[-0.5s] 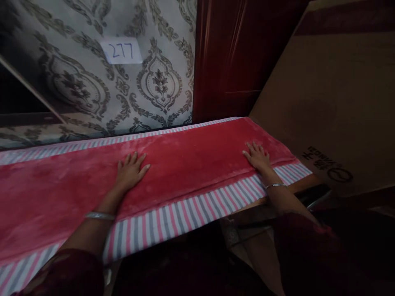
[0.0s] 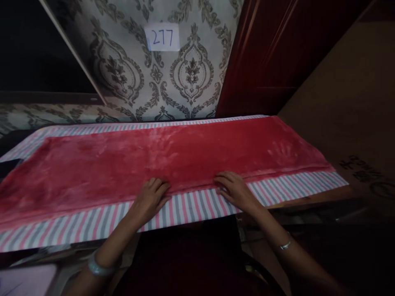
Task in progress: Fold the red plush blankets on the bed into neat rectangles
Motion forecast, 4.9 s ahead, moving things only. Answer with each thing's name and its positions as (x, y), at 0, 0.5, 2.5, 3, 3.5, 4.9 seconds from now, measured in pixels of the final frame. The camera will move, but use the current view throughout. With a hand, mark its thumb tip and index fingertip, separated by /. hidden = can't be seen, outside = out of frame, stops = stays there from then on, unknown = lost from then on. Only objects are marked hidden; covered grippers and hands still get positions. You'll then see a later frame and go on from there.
red plush blanket: (176, 158) (175, 157) (174, 165) (175, 162) (177, 162) (168, 164)
left hand: (170, 195)/(171, 187) (162, 193)/(169, 187) outside outside (1, 209)/outside (63, 149)/(62, 145)

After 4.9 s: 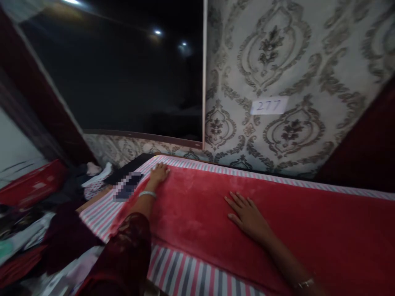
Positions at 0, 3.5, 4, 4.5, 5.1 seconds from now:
red plush blanket: (256, 222) hidden hidden (266, 210) (266, 210)
right hand: (228, 214)/(224, 199) outside/(304, 269) outside/(306, 277) (324, 285)/(304, 266) (327, 286)/(308, 267)

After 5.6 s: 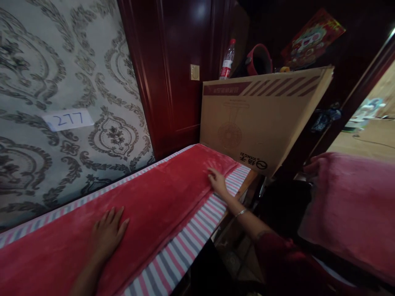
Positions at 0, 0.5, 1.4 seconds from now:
red plush blanket: (123, 226) (131, 216) (132, 218)
right hand: (210, 177)/(207, 171) (233, 162)/(234, 158) (220, 164)/(220, 159)

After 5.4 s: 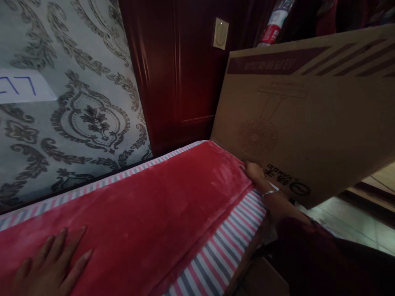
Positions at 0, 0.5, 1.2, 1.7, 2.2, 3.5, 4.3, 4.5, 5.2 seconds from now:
red plush blanket: (120, 226) (111, 231) (95, 249) (91, 247) (91, 247) (66, 279) outside stops
right hand: (239, 164)/(243, 166) (248, 168)/(253, 171) (253, 171)/(253, 170) (214, 201)/(214, 187) (216, 203)/(215, 189) (209, 228)/(202, 224) outside/(134, 281) outside/(138, 278) outside/(56, 279)

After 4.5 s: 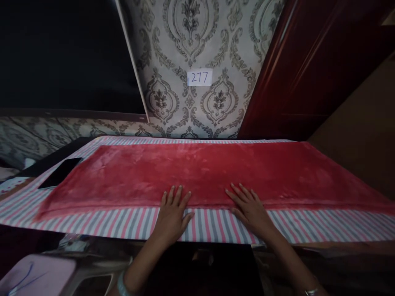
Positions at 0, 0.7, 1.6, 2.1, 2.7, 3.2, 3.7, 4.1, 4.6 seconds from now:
red plush blanket: (204, 173) (204, 173) (185, 178) (188, 177) (215, 178) (232, 177) (227, 173) (231, 172) (236, 173)
left hand: (188, 211)/(190, 192) (153, 193)/(147, 180) (55, 208)/(46, 206) (52, 195)/(43, 203) (128, 141)/(122, 143) (188, 189)/(192, 181) (184, 191)/(190, 184) (195, 189)/(201, 183) (202, 194)/(207, 187)
right hand: (230, 206)/(225, 191) (196, 179)/(193, 165) (196, 185)/(194, 173) (194, 184)/(192, 173) (197, 174)/(196, 164) (205, 163)/(204, 157) (186, 151)/(187, 146) (197, 151)/(196, 140) (198, 156)/(199, 144)

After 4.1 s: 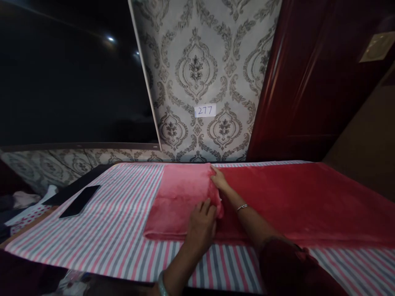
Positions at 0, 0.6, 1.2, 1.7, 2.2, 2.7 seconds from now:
red plush blanket: (247, 200) (252, 201) (254, 201) stops
left hand: (210, 219)/(216, 212) (218, 225)/(222, 218) (219, 236)/(225, 221) (183, 216)/(181, 205) (196, 229)/(198, 217) (205, 230)/(207, 221)
right hand: (208, 177)/(207, 164) (210, 182)/(209, 169) (216, 198)/(216, 183) (221, 216)/(218, 197) (225, 224)/(231, 227) (228, 222)/(234, 226)

